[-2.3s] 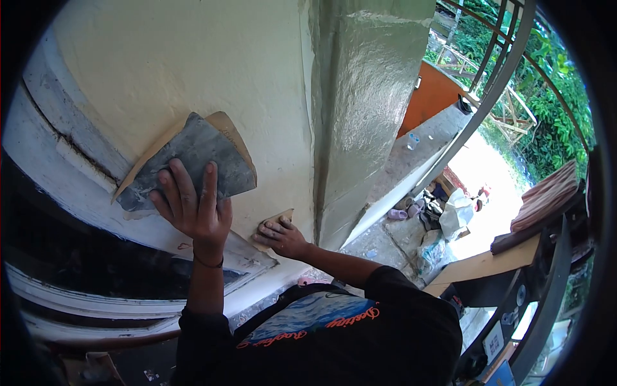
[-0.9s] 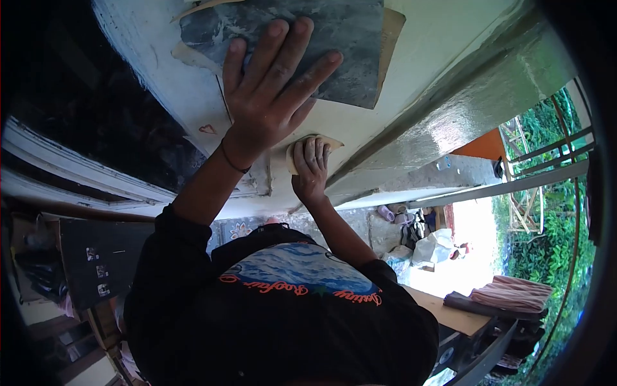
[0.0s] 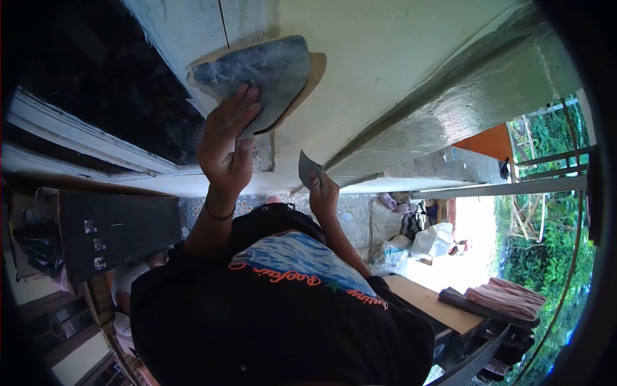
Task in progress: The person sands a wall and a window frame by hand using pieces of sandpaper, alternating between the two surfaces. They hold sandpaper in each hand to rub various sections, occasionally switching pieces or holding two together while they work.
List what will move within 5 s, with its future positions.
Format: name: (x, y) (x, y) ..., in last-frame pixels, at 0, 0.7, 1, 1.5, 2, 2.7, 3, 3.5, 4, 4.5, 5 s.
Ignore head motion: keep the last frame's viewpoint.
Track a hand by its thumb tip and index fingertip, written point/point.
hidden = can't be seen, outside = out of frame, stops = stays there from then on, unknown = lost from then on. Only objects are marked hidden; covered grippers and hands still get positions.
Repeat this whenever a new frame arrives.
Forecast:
stack of dusty gray sandpaper sheets: (256, 82) (256, 53) (263, 52) (263, 53) (261, 54) (256, 55) (252, 59) (255, 58) (255, 61) stops
small tan-backed 500-grit sandpaper piece: (309, 171) (330, 128) (367, 92) (385, 87) (410, 71) (450, 42) outside hidden hidden hidden hidden
left hand: (251, 126)/(257, 104) (291, 81)/(295, 54) (293, 85)/(294, 56) (289, 87)/(294, 57) (288, 89)/(293, 61) (286, 90)/(286, 62) (284, 90)/(285, 62) (286, 92)/(284, 65) (287, 93)/(288, 69) stops
right hand: (314, 178)/(312, 167) (319, 140)/(332, 117) (343, 103)/(364, 79) (354, 94)/(383, 70) (377, 79)/(411, 51) (420, 40)/(455, 14) outside unknown

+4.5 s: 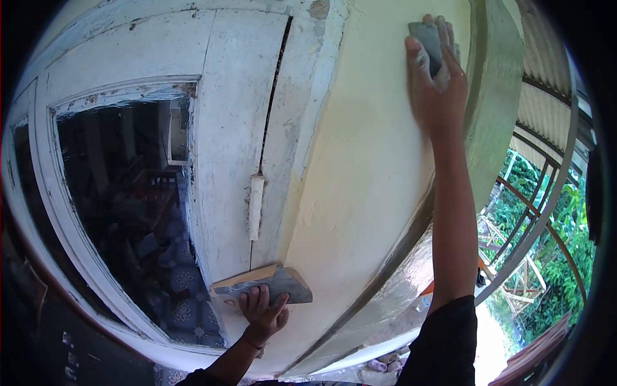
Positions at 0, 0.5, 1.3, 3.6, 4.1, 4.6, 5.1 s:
stack of dusty gray sandpaper sheets: (262, 287) (261, 286) (262, 286) (265, 286) (266, 287) (273, 294) (264, 285)
small tan-backed 500-grit sandpaper piece: (430, 46) (434, 11) (431, 3) hidden hidden (422, 190) (394, 227)
left hand: (282, 307)/(285, 293) (284, 308)/(285, 293) (284, 309)/(284, 293) (284, 304)/(283, 291) (285, 304)/(281, 292) (296, 308)/(284, 293) (290, 303)/(277, 287)
right hand: (411, 41)/(427, 20) (407, 5)/outside outside (462, 96)/(463, 44) (453, 74)/(454, 46) (365, 268)/(376, 263) (352, 239)/(378, 215)

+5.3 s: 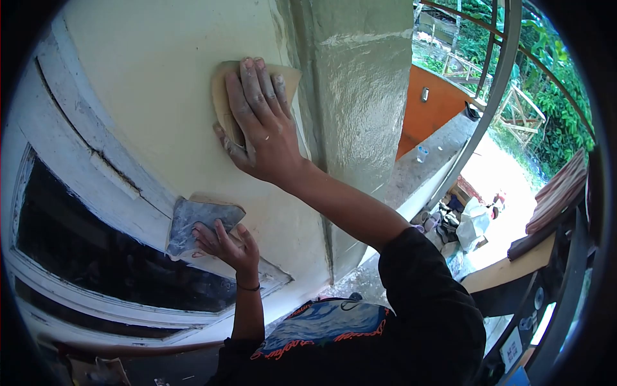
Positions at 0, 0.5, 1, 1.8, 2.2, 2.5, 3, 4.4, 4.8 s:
stack of dusty gray sandpaper sheets: (202, 225) (205, 227) (198, 225) (207, 229) (199, 230) (201, 229) (235, 232) (286, 311) (300, 320)
small tan-backed 500-grit sandpaper piece: (253, 95) (257, 119) (279, 199) (421, 317) (380, 277) (387, 291) (392, 295) (377, 319) (346, 337)
left hand: (239, 227)/(214, 220) (242, 222)/(202, 221) (236, 221)/(197, 219) (237, 225)/(202, 229) (227, 224)/(197, 230) (226, 229)/(197, 229) (254, 232)/(222, 232) (284, 317)/(287, 318) (298, 324)/(299, 326)
right hand: (225, 132)/(228, 78) (247, 152)/(240, 111) (264, 214)/(263, 189) (420, 309)/(423, 312) (379, 276)/(380, 280) (385, 290)/(387, 294) (390, 293)/(394, 299) (379, 321)/(384, 317) (347, 337)/(352, 333)

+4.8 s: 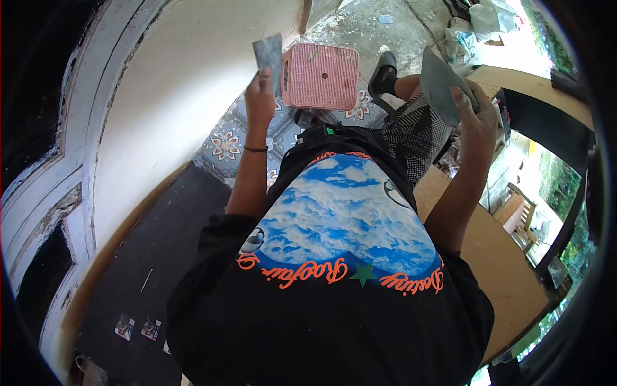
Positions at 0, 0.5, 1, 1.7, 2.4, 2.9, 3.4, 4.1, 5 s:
stack of dusty gray sandpaper sheets: (269, 63) (264, 98) (255, 129) (95, 182) (92, 178) (90, 175) (88, 168) (141, 46) hidden
small tan-backed 500-grit sandpaper piece: (444, 87) (437, 62) (432, 52) (224, 91) (222, 67) (75, 244) (73, 250) (495, 32) hidden
left hand: (268, 71)/(269, 80) (265, 102)/(268, 107) (247, 135)/(249, 130) (88, 203)/(99, 192) (83, 205)/(84, 186) (80, 203)/(82, 188) (77, 201)/(85, 179) (104, 82)/(131, 77) unknown
right hand: (456, 87)/(457, 77) (451, 65)/(445, 56) (444, 52)/(435, 47) (227, 89)/(232, 85) (216, 61)/(233, 56) (71, 252)/(60, 244) (80, 279)/(61, 257) (536, 87)/(527, 30) unknown

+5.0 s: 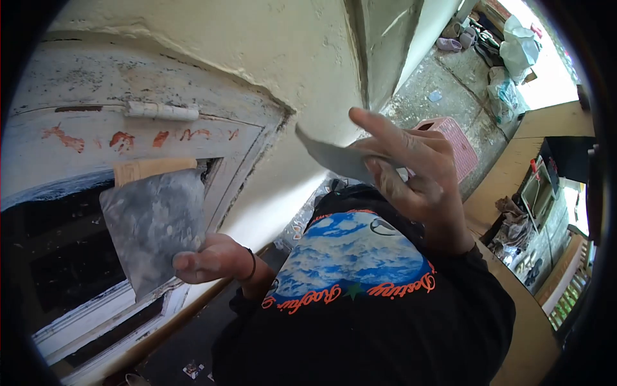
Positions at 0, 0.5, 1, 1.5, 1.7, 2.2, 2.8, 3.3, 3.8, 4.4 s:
stack of dusty gray sandpaper sheets: (156, 224) (131, 126) (56, 107) (57, 113) (57, 115) (51, 141) (50, 130) (50, 131) (53, 127) (53, 125)
small tan-backed 500-grit sandpaper piece: (345, 159) (290, 43) (288, 33) (279, 34) outside outside outside outside outside outside
left hand: (175, 260)/(167, 241) (191, 119)/(120, 139) (134, 71)/(72, 77) unknown
right hand: (378, 167)/(361, 119) (293, 76)/(281, 56) (278, 58)/(262, 28) (268, 55)/(247, 25) (220, 14)/outside (230, 38)/outside outside outside (222, 8)/outside (175, 9)/outside

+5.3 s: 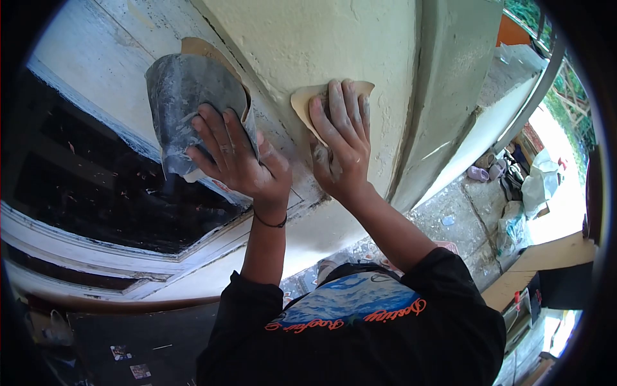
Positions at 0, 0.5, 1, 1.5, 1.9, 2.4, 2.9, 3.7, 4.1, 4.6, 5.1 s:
stack of dusty gray sandpaper sheets: (199, 110) (200, 114) (198, 116) (205, 112) (212, 114) (222, 120) (235, 124) (227, 117) stops
small tan-backed 500-grit sandpaper piece: (330, 106) (342, 102) (368, 63) (386, 74) (384, 124) (374, 153) (363, 144) (371, 171) (369, 170) (367, 163) (358, 163)
left hand: (260, 133)/(219, 106) (264, 136)/(223, 112) (269, 141)/(222, 116) (272, 141)/(224, 118) (279, 140)/(232, 118) (284, 143)/(241, 116) (294, 146)/(243, 113) (290, 147)/(239, 112) (287, 145)/(241, 112) (290, 143)/(245, 112) (289, 142)/(250, 109)
right hand: (317, 131)/(311, 93) (328, 119)/(333, 84) (351, 87)/(367, 53) (367, 101)/(384, 72) (368, 146)/(381, 118) (363, 177)/(374, 153) (353, 174)/(366, 147) (359, 191)/(366, 167) (355, 192)/(366, 167) (357, 189)/(367, 164) (353, 190)/(362, 163)

